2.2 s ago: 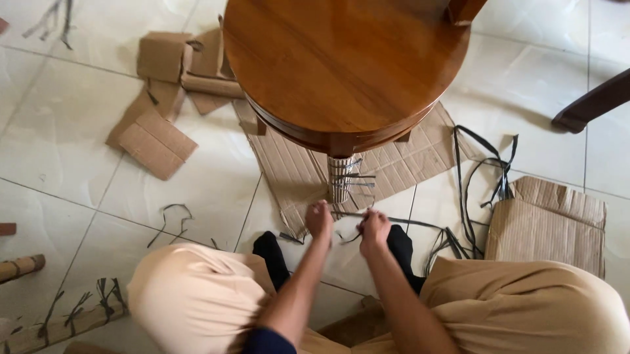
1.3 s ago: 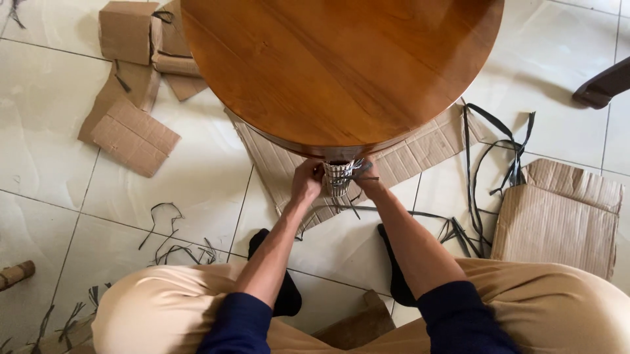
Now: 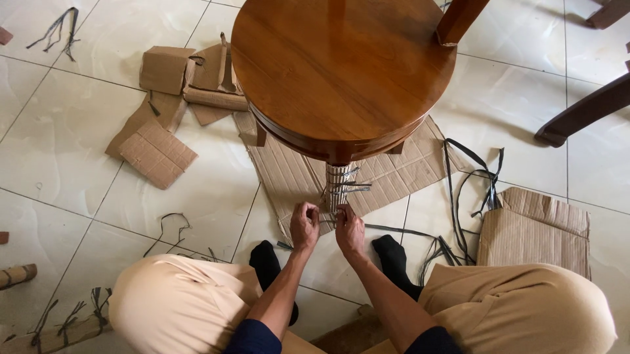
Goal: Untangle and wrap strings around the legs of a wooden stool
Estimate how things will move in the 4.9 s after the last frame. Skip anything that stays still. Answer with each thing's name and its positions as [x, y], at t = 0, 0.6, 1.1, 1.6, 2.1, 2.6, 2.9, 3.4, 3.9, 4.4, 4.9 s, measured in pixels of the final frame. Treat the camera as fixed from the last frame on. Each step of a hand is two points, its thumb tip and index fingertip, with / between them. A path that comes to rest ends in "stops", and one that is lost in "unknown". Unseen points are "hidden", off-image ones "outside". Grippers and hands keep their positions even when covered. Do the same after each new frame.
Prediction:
short black string: [328, 216] [329, 217] [332, 211] [331, 210] [334, 205] [334, 205] [335, 204] [335, 210] [335, 206] [341, 202] [340, 199]
left hand: [316, 210]/[314, 210] [316, 215]/[317, 217] [332, 218]/[332, 219] [331, 213]/[330, 214] [329, 201]/[327, 203] [330, 203]/[326, 212] [335, 203]/[330, 211] [317, 195]/[317, 198] [305, 189]/[307, 189] [335, 197]/[330, 198] [333, 195]/[329, 197]
right hand: [342, 214]/[338, 207] [343, 207]/[342, 208] [334, 208]/[332, 205] [333, 213]/[329, 206] [335, 212]/[334, 212] [336, 211]/[335, 210] [336, 210]/[335, 208] [355, 192]/[351, 197] [367, 183]/[361, 187] [364, 177]/[358, 184] [352, 184]/[353, 183]

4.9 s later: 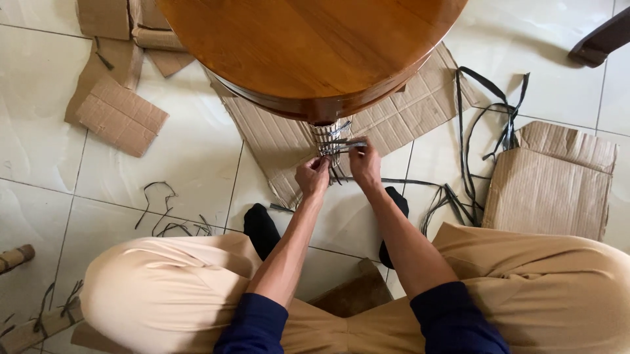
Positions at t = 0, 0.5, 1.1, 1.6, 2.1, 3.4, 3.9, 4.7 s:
right hand: [349, 146]/[350, 144] [336, 160]/[334, 161] [338, 164]/[336, 167] [339, 158]/[337, 164] [335, 165]/[339, 161] [333, 162]/[334, 158] [340, 153]/[338, 157] [346, 150]/[351, 148]

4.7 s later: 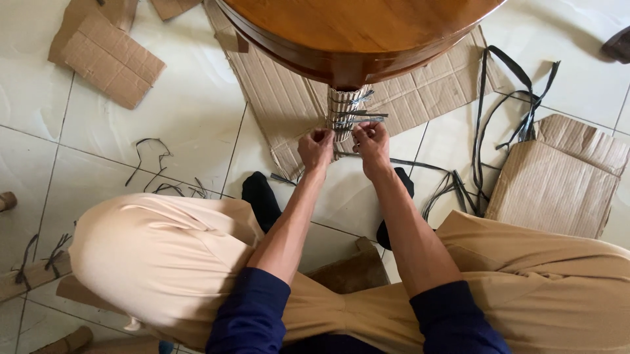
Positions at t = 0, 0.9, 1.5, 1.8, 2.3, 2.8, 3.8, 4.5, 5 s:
short black string: [343, 133] [359, 127] stops
short black string: hidden hidden hidden hidden hidden [197, 246] [147, 241] [212, 177] [344, 153]
left hand: [332, 132]/[329, 133] [326, 136]/[323, 132] [166, 238]/[163, 233] [191, 218]/[181, 212] [184, 221]/[169, 217] [207, 244]/[190, 249] [159, 249]/[155, 243] [260, 176]/[260, 171] [308, 148]/[308, 144]
right hand: [356, 126]/[362, 125] [379, 132]/[369, 138] [255, 261]/[244, 211] [242, 261]/[234, 225] [330, 217]/[322, 198] [190, 338]/[165, 336] outside/[170, 352] [265, 190]/[253, 191] [385, 157]/[381, 158]

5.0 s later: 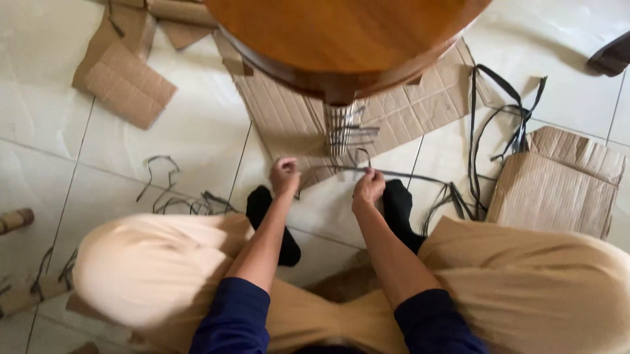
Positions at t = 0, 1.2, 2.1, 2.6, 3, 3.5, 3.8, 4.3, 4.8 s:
short black string: [330, 167] [328, 167] [329, 165] [331, 157] [333, 159] [331, 160] [334, 161] [340, 157] [341, 155]
left hand: [294, 162]/[294, 158] [316, 167]/[317, 167] [333, 174]/[331, 174] [330, 167]/[328, 161] [329, 159]/[326, 169] [320, 155]/[321, 156] [303, 145]/[312, 143] [319, 150]/[320, 149] [332, 159]/[328, 161]
right hand: [372, 171]/[368, 172] [341, 171]/[337, 161] [332, 170]/[324, 164] [333, 164]/[332, 163] [333, 165]/[336, 164] [337, 161]/[341, 162] [355, 152]/[355, 159] [361, 149]/[358, 157] [359, 147]/[356, 154]

